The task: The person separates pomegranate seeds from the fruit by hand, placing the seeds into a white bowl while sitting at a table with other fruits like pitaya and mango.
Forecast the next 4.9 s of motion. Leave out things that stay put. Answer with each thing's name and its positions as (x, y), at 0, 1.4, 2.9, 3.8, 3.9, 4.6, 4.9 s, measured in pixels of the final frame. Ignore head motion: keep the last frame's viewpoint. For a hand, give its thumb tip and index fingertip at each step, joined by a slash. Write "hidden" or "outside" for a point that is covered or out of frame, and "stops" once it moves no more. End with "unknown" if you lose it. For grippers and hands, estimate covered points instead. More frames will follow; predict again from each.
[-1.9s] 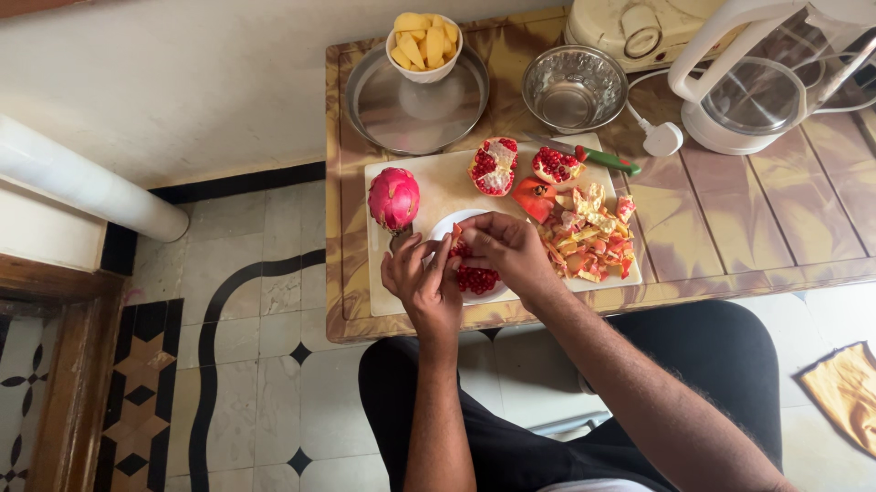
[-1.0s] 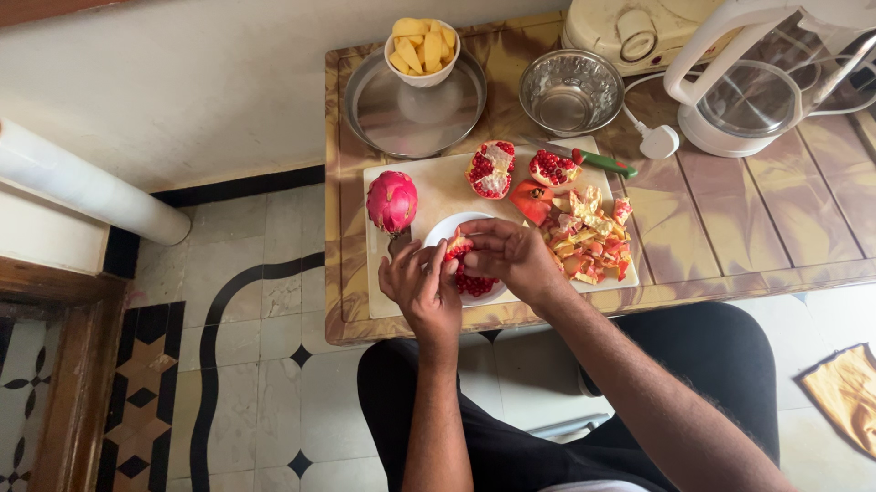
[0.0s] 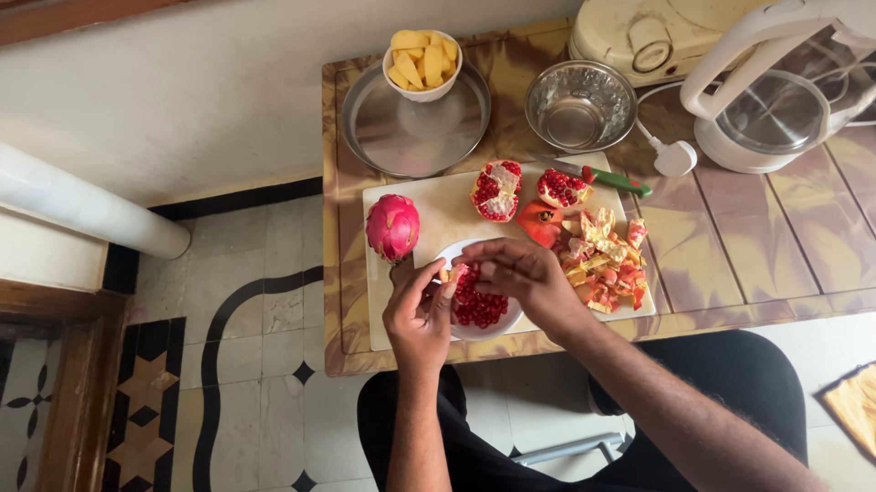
left hand: (453, 283)/(443, 263) (447, 289)/(445, 277) (458, 300)/(452, 288) (441, 298)/(435, 285) (444, 296)/(439, 285) stops
right hand: (486, 270)/(471, 255) (464, 270)/(458, 271) (464, 278)/(453, 273) (460, 293)/(448, 270) (458, 292)/(446, 268) (466, 280)/(448, 270) (457, 286)/(444, 277)

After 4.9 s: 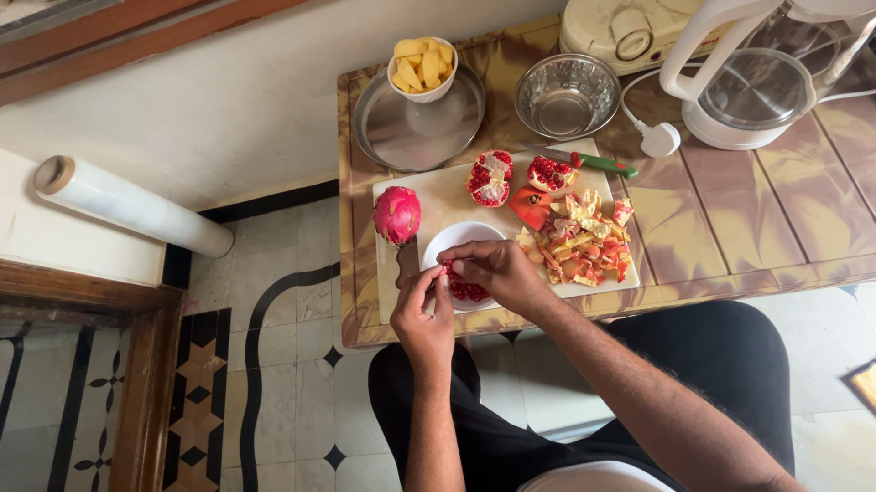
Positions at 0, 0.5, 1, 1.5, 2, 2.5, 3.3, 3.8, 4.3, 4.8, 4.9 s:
small pomegranate piece: (448, 269) (449, 265) (446, 268) (445, 269) (445, 266) (451, 263) (448, 262) (472, 243) (458, 259) (448, 263) (447, 264)
right hand: (454, 268)/(442, 260) (458, 250)/(450, 256) (453, 262)/(446, 262) (455, 258)/(450, 259) (457, 260)/(449, 256) (469, 250)/(455, 247) (463, 254)/(458, 247) (469, 254)/(471, 239) (464, 270)/(462, 245) (465, 264)/(456, 253) (463, 263)/(454, 253)

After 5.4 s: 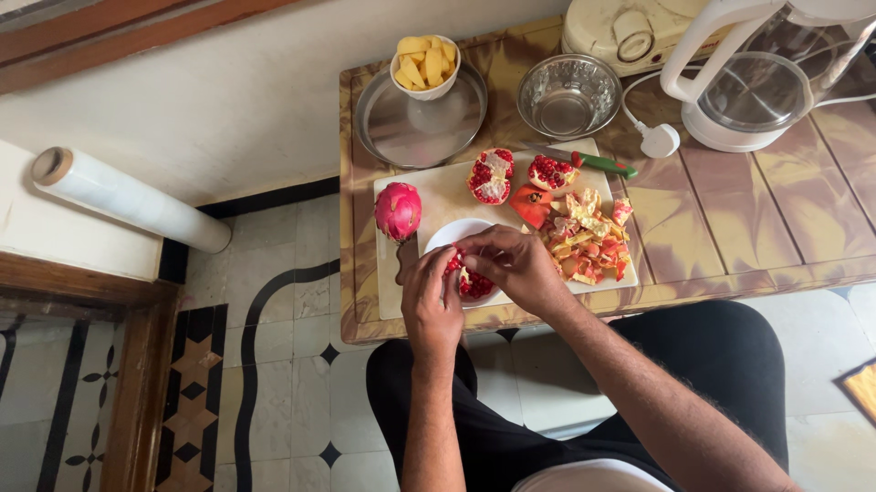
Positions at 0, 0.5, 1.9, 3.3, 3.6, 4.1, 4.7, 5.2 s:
small pomegranate piece: (454, 261) (458, 256) (456, 266) (455, 269) (458, 268) (471, 251) (479, 247) (469, 255)
left hand: (454, 269)/(449, 248) (454, 270)/(452, 245) (458, 274)/(453, 255) (463, 278)/(448, 264) (455, 274)/(447, 264) (452, 261)/(451, 250) (454, 262)/(448, 256) (474, 264)/(462, 247)
right hand: (467, 263)/(462, 248) (468, 265)/(463, 253) (526, 240)/(529, 234) (472, 272)/(467, 263) (473, 266)/(466, 260) (487, 244)/(480, 241) (496, 240)/(487, 237) (484, 256)/(475, 246)

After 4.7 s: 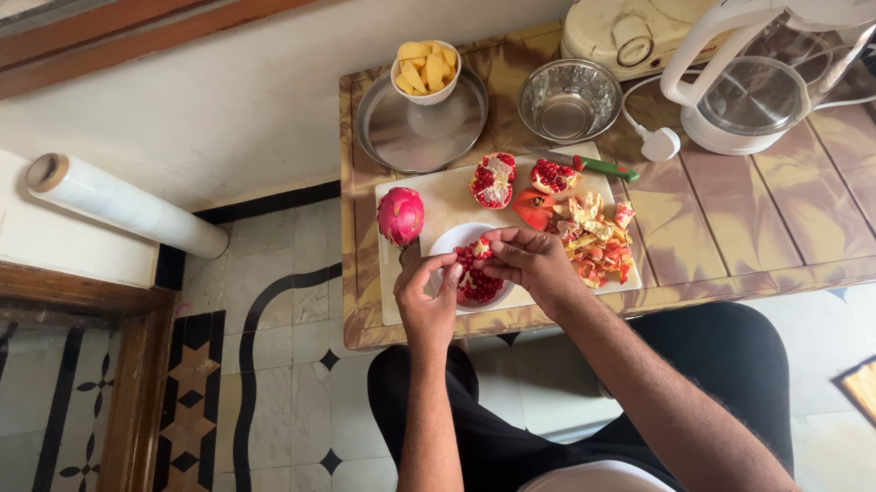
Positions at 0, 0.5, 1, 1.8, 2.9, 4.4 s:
small pomegranate piece: (482, 249) (472, 257) (464, 258) (461, 259) (456, 261) (453, 265)
left hand: (457, 264)/(451, 257) (477, 266)/(465, 249) (462, 271)/(459, 253) (458, 274)/(453, 256) stops
right hand: (498, 242)/(489, 239) (486, 258)/(478, 248) (475, 253)/(470, 252) (477, 248)/(470, 248) (463, 255)/(456, 252) (467, 255)/(459, 253)

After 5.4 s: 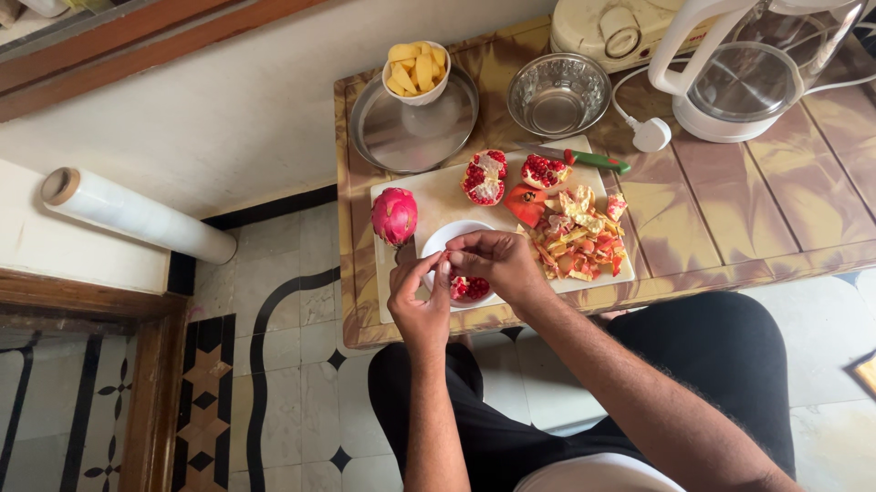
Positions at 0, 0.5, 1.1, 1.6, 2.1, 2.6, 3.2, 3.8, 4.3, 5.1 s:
small pomegranate piece: (446, 256) (443, 256) (443, 251) (495, 224) hidden hidden hidden hidden hidden hidden
pomegranate seed cluster with pith: (458, 286) (458, 286) (458, 286) (458, 286) (459, 277) (459, 270) (453, 257) (449, 256) (443, 262) (446, 269)
left hand: (447, 265)/(439, 254) (439, 263)/(436, 253) (436, 264)/(432, 253) (434, 263)/(430, 250) (460, 288)/(447, 280) (456, 276)/(447, 273) (454, 268)/(442, 251) (450, 269)/(439, 257) (446, 276)/(440, 261) (448, 278)/(442, 267)
right hand: (458, 257)/(452, 251) (458, 251)/(450, 248) (458, 247)/(446, 248) (501, 228)/(497, 217) (538, 219)/(532, 206) (483, 263)/(479, 251) (464, 265)/(458, 249) (466, 251)/(457, 248) (454, 255)/(448, 253) (452, 263)/(446, 264)

